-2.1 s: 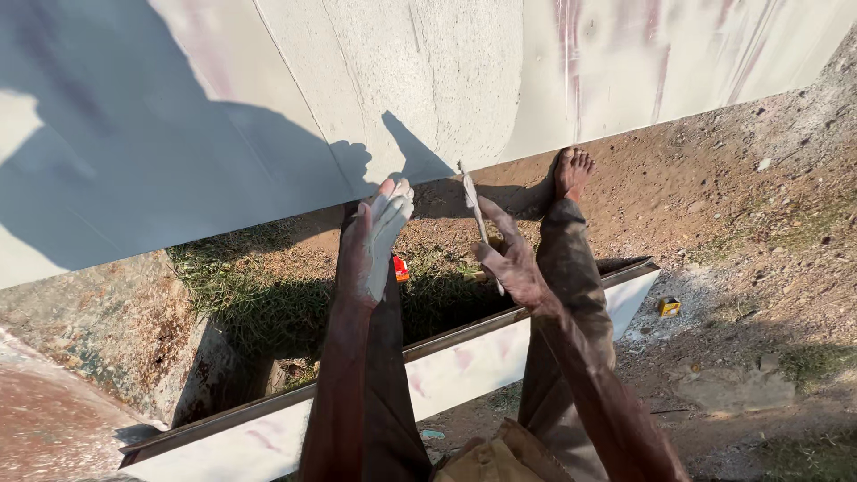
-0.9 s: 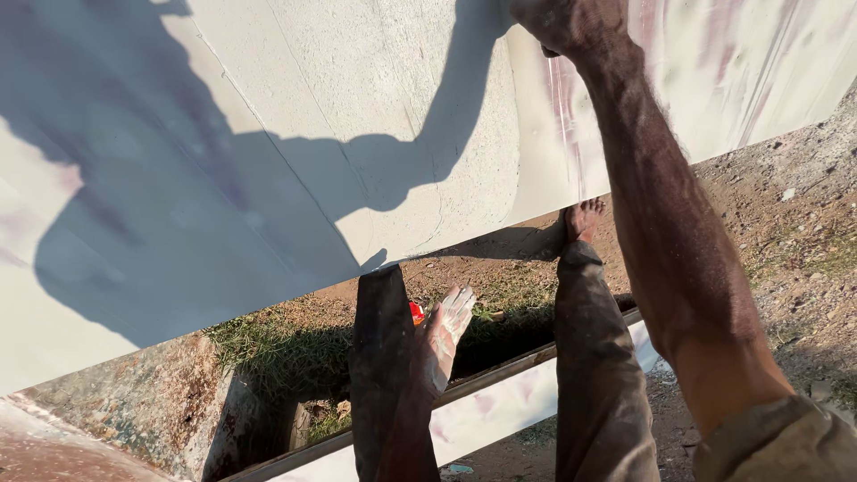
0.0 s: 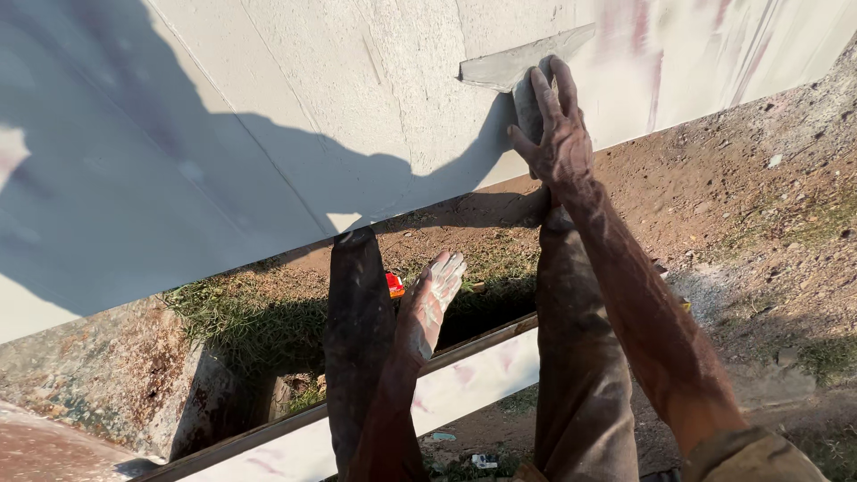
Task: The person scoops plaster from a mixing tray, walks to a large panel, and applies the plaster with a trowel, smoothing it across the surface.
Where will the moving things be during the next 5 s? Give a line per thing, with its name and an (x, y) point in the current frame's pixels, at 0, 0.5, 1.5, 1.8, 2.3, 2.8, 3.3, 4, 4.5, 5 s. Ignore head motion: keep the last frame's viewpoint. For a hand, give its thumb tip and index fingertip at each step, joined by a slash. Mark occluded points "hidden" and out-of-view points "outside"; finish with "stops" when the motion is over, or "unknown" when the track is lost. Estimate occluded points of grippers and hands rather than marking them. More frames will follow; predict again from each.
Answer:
wide metal putty trowel: (528, 86) (465, 210) (424, 116) outside outside (315, 51) (453, 252) (625, 254) (830, 372) (752, 289)
left hand: (425, 275)/(447, 255) (372, 266)/(392, 250) (236, 216)/(311, 162) (297, 277)/(348, 242) (304, 290)/(353, 257) (296, 307)/(347, 269) (325, 280)/(353, 244) (495, 227)/(591, 132) (685, 198)/(728, 134) (731, 278)/(662, 209)
right hand: (510, 134)/(538, 70) (443, 244)/(471, 208) (419, 161)/(437, 104) outside outside (331, 112)/(331, 43) (467, 287)/(457, 239) (647, 317)/(641, 247) outside/(778, 348) (852, 321)/(725, 276)

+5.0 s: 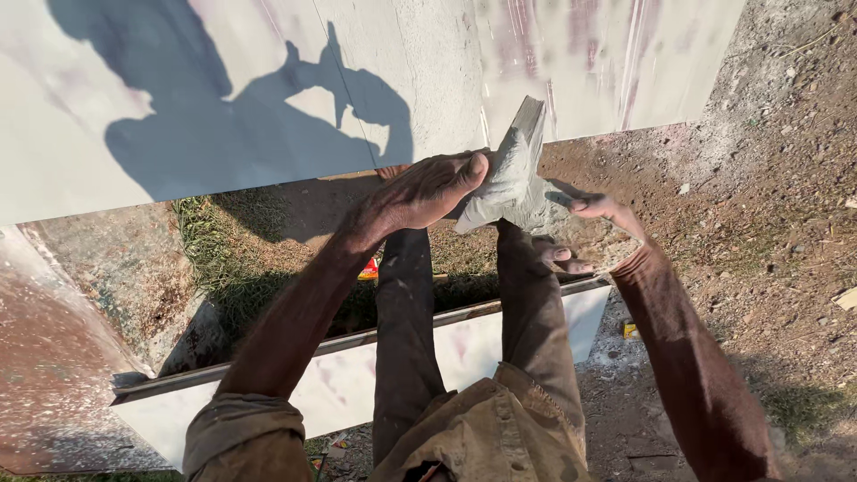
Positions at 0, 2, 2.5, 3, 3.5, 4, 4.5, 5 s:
wide metal putty trowel: (533, 198) hidden (508, 62) (473, 176) (448, 220) (490, 161) outside outside
left hand: (475, 157)/(489, 152) (442, 183)/(463, 180) (438, 195)/(456, 190) (398, 214)/(411, 209) (426, 189)/(460, 178) (381, 173)/(416, 154) (393, 160)/(421, 151) (392, 159)/(422, 150)

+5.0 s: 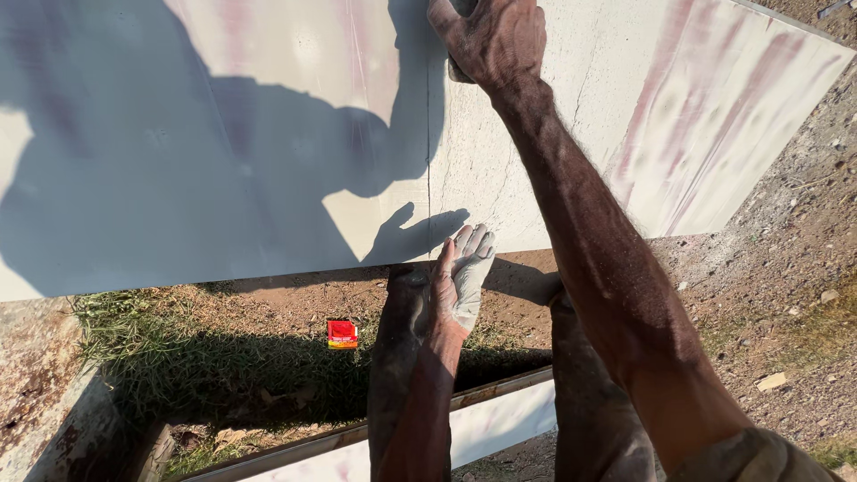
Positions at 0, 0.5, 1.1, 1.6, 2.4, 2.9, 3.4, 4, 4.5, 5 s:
wide metal putty trowel: (461, 11) (460, 148) (649, 321) (635, 332) (737, 212) (676, 157) (638, 122) (578, 225) (546, 288) (554, 327)
left hand: (445, 243)/(470, 229) (397, 315)/(427, 293) (510, 260)/(555, 260) (610, 282)/(674, 233) (542, 269)/(568, 257) (526, 281)/(538, 265) (531, 283)/(542, 265) (518, 298)/(519, 279) (474, 289)/(475, 274) (482, 277)/(517, 250)
right hand: (435, 9)/(464, 0) (457, 192)/(476, 148) (700, 380)/(639, 318) (644, 387)/(643, 332) (756, 251)/(718, 242) unknown

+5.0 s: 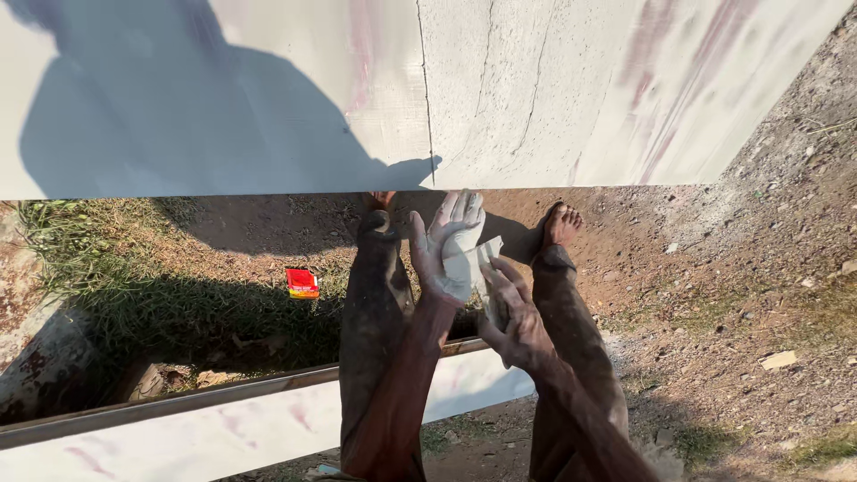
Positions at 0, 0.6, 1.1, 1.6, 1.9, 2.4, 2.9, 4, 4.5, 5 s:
wide metal putty trowel: (487, 274) outside outside (475, 5) (472, 88) (553, 249) (648, 267) (722, 58) (676, 37) (643, 23)
left hand: (410, 218)/(458, 193) (419, 181)/(458, 171) (420, 180)/(457, 170) (412, 190)/(449, 178) (384, 234)/(420, 217) (441, 214)/(449, 204) (570, 174)/(635, 134) (516, 219)/(542, 213) (521, 232)/(542, 224) (518, 235)/(538, 226)
right hand: (484, 319)/(488, 268) outside outside outside (471, 133)/(490, 89) (569, 287)/(550, 242) (646, 315)/(688, 266) (720, 99)/(716, 52) unknown

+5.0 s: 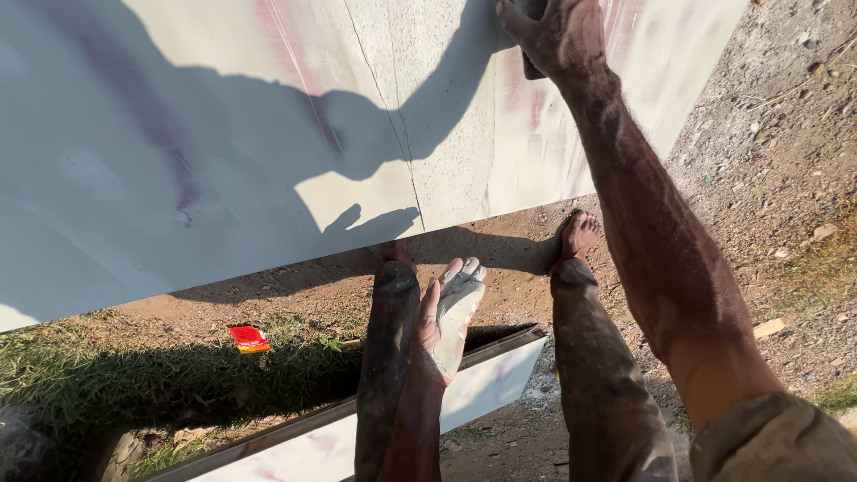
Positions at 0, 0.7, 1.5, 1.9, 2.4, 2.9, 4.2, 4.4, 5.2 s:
wide metal putty trowel: (533, 27) (495, 206) (527, 339) (604, 152) (575, 48) hidden (494, 308) (492, 325) outside
left hand: (431, 284)/(459, 264) (405, 306)/(437, 281) (463, 294)/(520, 269) (482, 275)/(495, 252) (473, 276)/(486, 251) (472, 280)/(486, 256) (439, 266)/(463, 256) (439, 272)/(470, 242) (415, 245)/(451, 218)
right hand: (505, 27)/outside (474, 237)/(505, 205) (557, 362)/(520, 332) (619, 205)/(599, 149) (564, 24)/outside unknown

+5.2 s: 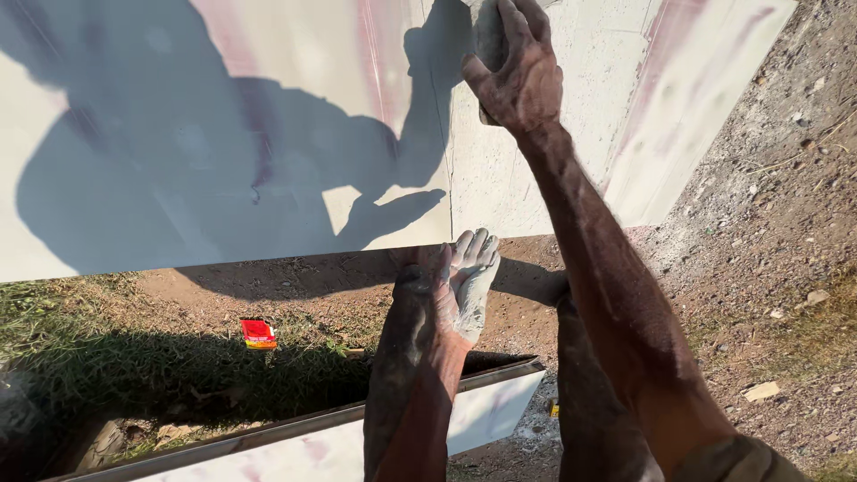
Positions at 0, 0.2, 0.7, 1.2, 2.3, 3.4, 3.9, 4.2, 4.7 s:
wide metal putty trowel: (489, 33) (462, 8) (455, 20) (474, 108) (611, 339) (718, 150) (662, 148) (639, 147) (611, 147)
left hand: (440, 251)/(473, 233) (436, 250)/(468, 233) (438, 250)/(469, 235) (417, 266)/(453, 247) (537, 253)/(592, 227) (529, 290)/(550, 272) unknown
right hand: (470, 65)/(506, 9) (439, 12)/outside (428, 19)/(451, 13) (451, 69)/(470, 28) (634, 393)/(662, 344) (720, 195)/(708, 134) unknown

